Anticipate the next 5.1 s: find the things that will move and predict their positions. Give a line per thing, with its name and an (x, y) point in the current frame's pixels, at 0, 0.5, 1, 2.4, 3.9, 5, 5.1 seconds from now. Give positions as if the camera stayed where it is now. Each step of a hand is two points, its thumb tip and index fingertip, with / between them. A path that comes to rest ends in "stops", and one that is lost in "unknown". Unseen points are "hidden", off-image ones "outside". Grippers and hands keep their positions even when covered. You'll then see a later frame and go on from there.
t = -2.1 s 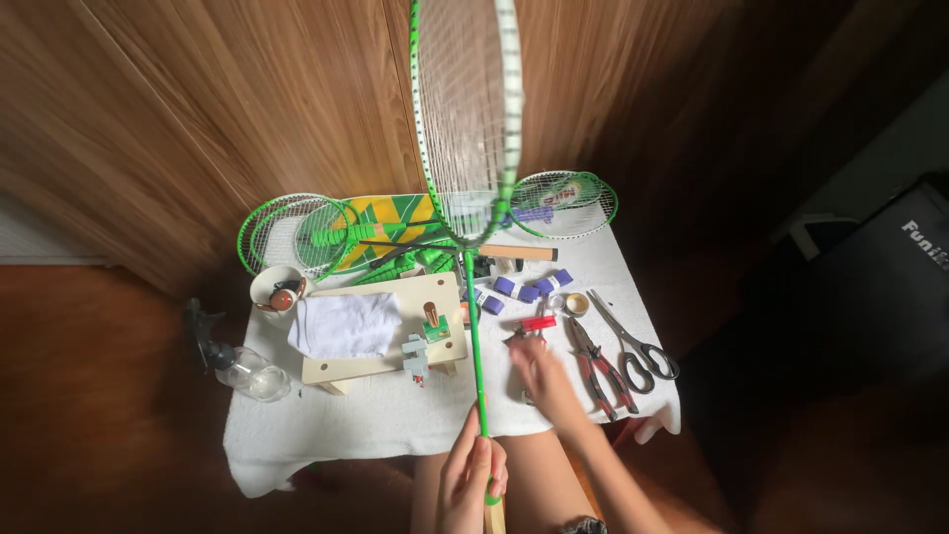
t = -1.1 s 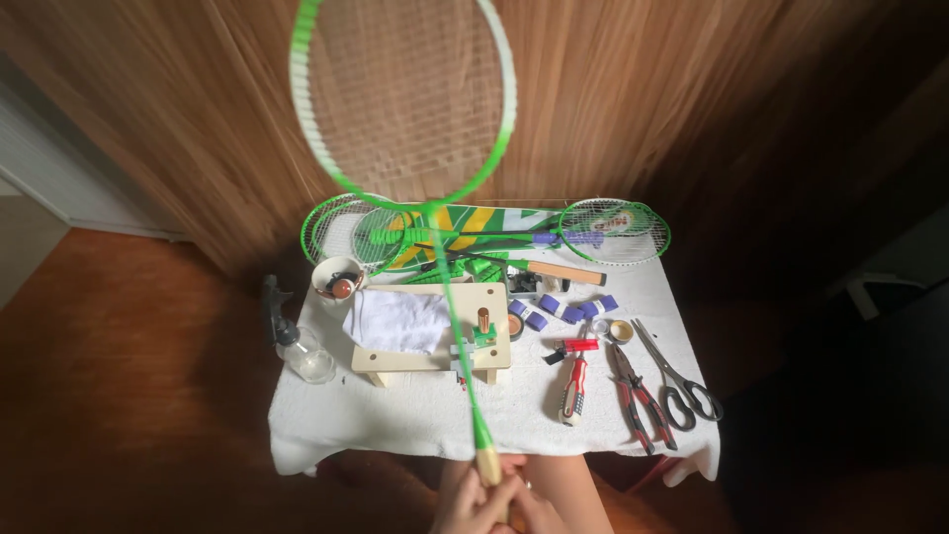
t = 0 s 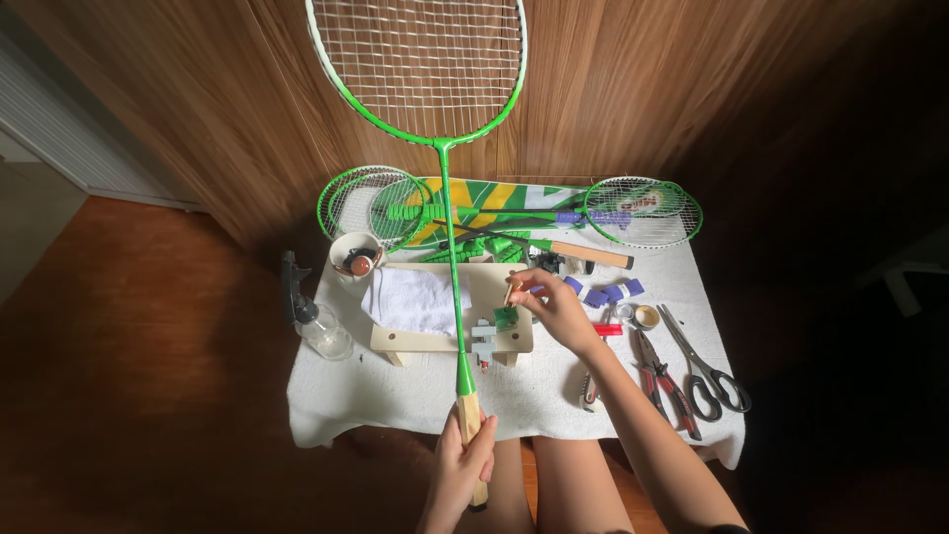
green and white badminton racket with bare wooden handle: (446, 190) (452, 199) (482, 214) (503, 231) stops
gold nail polish cap with brush: (512, 292) (530, 278) (567, 259) (546, 275) (545, 271) (555, 273) (547, 280)
left hand: (492, 421)/(487, 424) (497, 426)/(491, 429) (507, 435)/(500, 437) (492, 432)/(481, 433) stops
right hand: (512, 297)/(511, 283) (531, 280)/(526, 272) (568, 269)/(563, 260) (547, 283)/(552, 276) (553, 262)/(556, 281) (562, 270)/(568, 294) (558, 272)/(565, 297)

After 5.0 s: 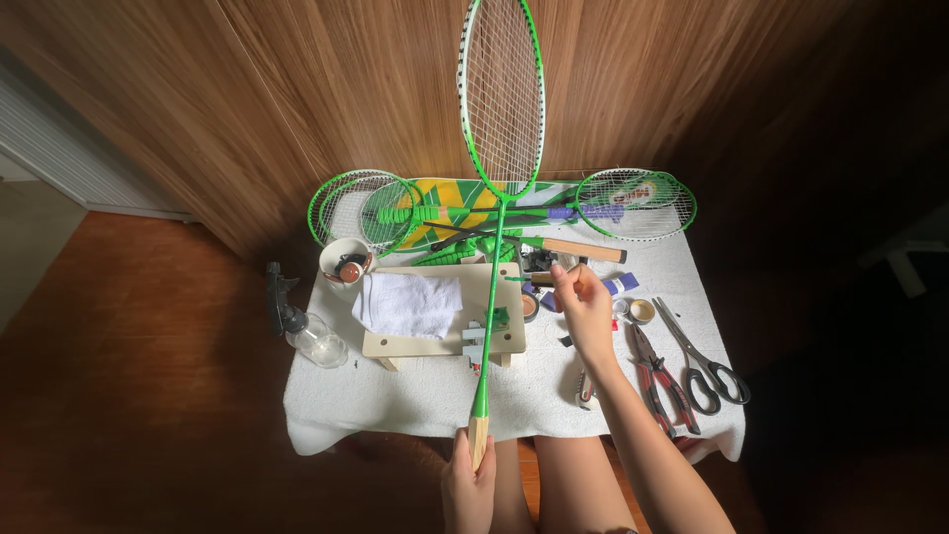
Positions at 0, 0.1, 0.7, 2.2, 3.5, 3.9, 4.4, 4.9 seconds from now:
green and white badminton racket with bare wooden handle: (498, 236) (498, 237) (497, 235) (500, 238) (502, 238) (501, 238) (473, 230) (461, 235)
gold nail polish cap with brush: (544, 277) (536, 285) (533, 289) (543, 290) (532, 285) (535, 281) (527, 282) (503, 291)
right hand: (555, 271)/(561, 295) (551, 274)/(558, 298) (545, 277)/(555, 302) (541, 294)/(551, 287) (537, 290)/(547, 282) (540, 286)/(551, 280) (535, 288)/(534, 263) (514, 300)/(492, 269)

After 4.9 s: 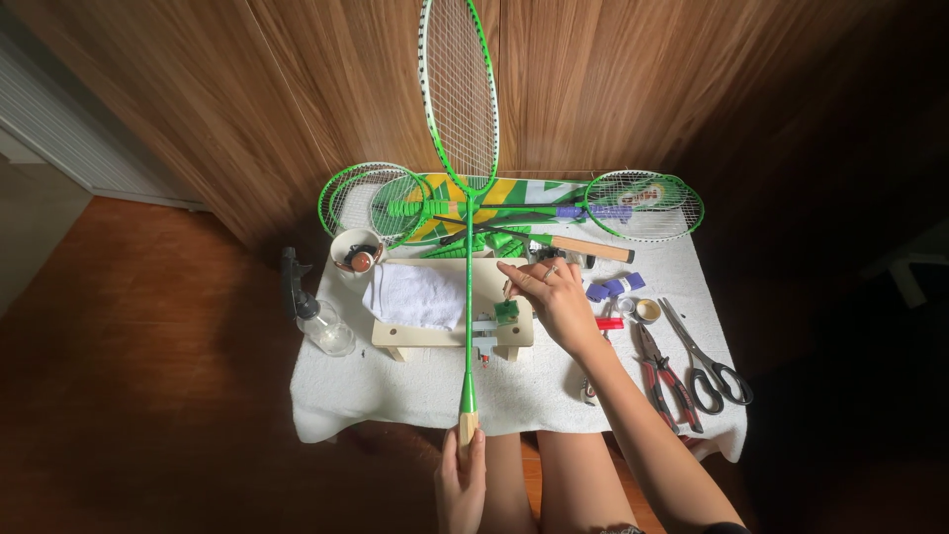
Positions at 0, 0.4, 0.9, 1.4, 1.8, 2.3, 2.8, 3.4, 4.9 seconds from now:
green and white badminton racket with bare wooden handle: (470, 230) (477, 230) (448, 229) (479, 229) (468, 231) (468, 233) (471, 233) (475, 235) (497, 236)
gold nail polish cap with brush: (512, 286) (510, 294) (535, 282) (550, 307) (521, 286) (514, 288) (513, 289) (516, 290) (540, 325)
left hand: (479, 434)/(481, 429) (483, 434)/(486, 427) (474, 428)/(491, 433) (491, 434)/(506, 439) (486, 439)/(500, 441) (485, 439)/(500, 441) (487, 439)/(502, 443) (488, 439)/(504, 442) (501, 440)/(512, 449)
right hand: (522, 295)/(501, 263) (520, 301)/(497, 274) (540, 286)/(539, 266) (571, 298)/(557, 305) (530, 290)/(518, 260) (529, 296)/(507, 263) (526, 299)/(505, 267) (523, 300)/(507, 275) (545, 328)/(550, 320)

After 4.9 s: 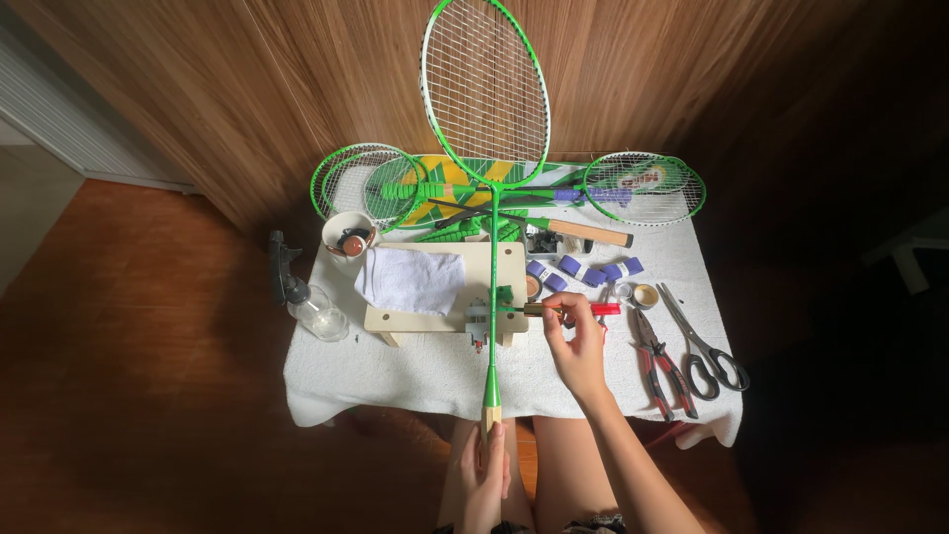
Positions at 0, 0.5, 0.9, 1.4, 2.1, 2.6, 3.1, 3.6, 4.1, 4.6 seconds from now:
gold nail polish cap with brush: (538, 310) (529, 308) (535, 306) (535, 299) (531, 295) (533, 288) (537, 284) (539, 300) (537, 302) (528, 319)
right hand: (543, 313)/(548, 305) (537, 313)/(544, 304) (539, 312)/(545, 304) (539, 307)/(546, 297) (536, 303)/(542, 292) (537, 297)/(544, 287) (539, 293)/(546, 282) (546, 303)/(551, 294) (543, 310)/(550, 300) (534, 324)/(539, 316)

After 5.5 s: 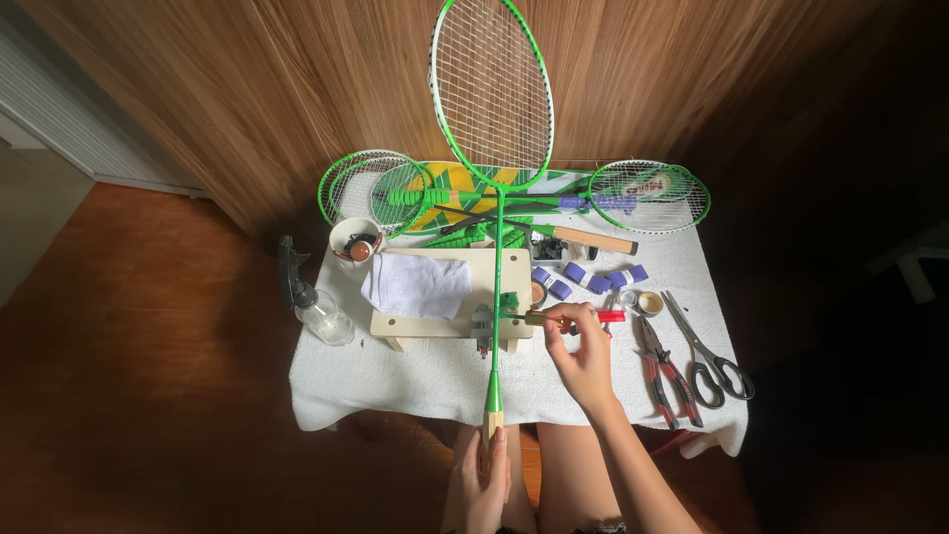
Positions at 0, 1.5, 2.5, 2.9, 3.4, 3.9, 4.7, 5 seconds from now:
gold nail polish cap with brush: (540, 319) (547, 289) (561, 292) (552, 301) (544, 310) stops
left hand: (502, 429)/(512, 438) (490, 428)/(487, 417) (492, 428)/(491, 420) (496, 428)/(483, 417) stops
right hand: (543, 325)/(548, 316) (559, 299)/(564, 288) (567, 300)/(572, 290) (558, 314)/(564, 292) (541, 326)/(545, 311) stops

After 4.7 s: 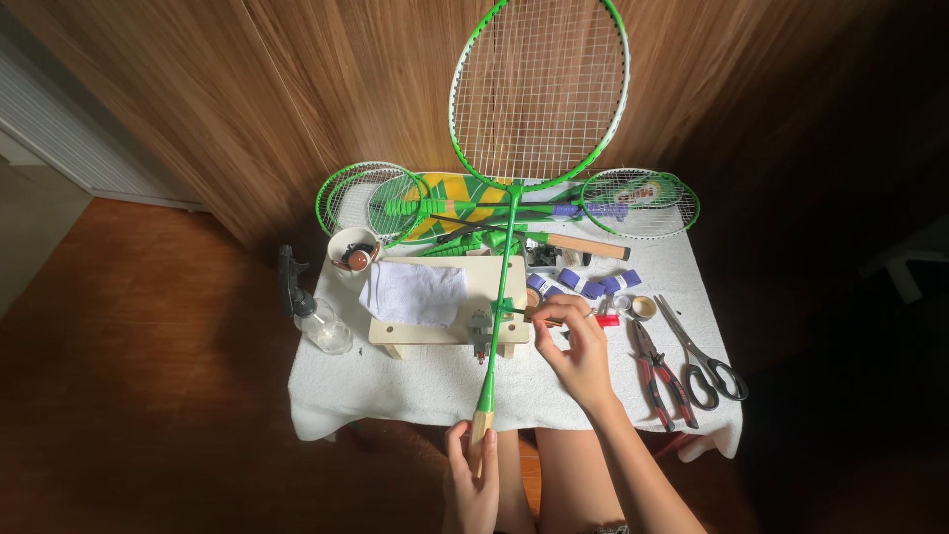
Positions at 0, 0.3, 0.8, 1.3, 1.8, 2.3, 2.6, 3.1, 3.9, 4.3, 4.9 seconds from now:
green and white badminton racket with bare wooden handle: (510, 224) (510, 224) (511, 225) (508, 227) (501, 223) (472, 221) (479, 219) (488, 216) stops
gold nail polish cap with brush: (538, 314) (544, 316) (549, 316) (544, 317) (547, 316) (576, 320) (544, 354) stops
left hand: (490, 433)/(477, 424) (490, 433)/(476, 423) (489, 433)/(475, 424) (489, 434)/(473, 424) (488, 436)/(479, 424) (470, 433)/(511, 433) (473, 434)/(516, 433) stops
right hand: (538, 329)/(540, 317) (542, 331)/(544, 320) (545, 332)/(547, 321) (541, 336)/(543, 324) (546, 331)/(553, 315) (581, 327)/(579, 316) (544, 359)/(549, 345) (537, 365)/(543, 355) stops

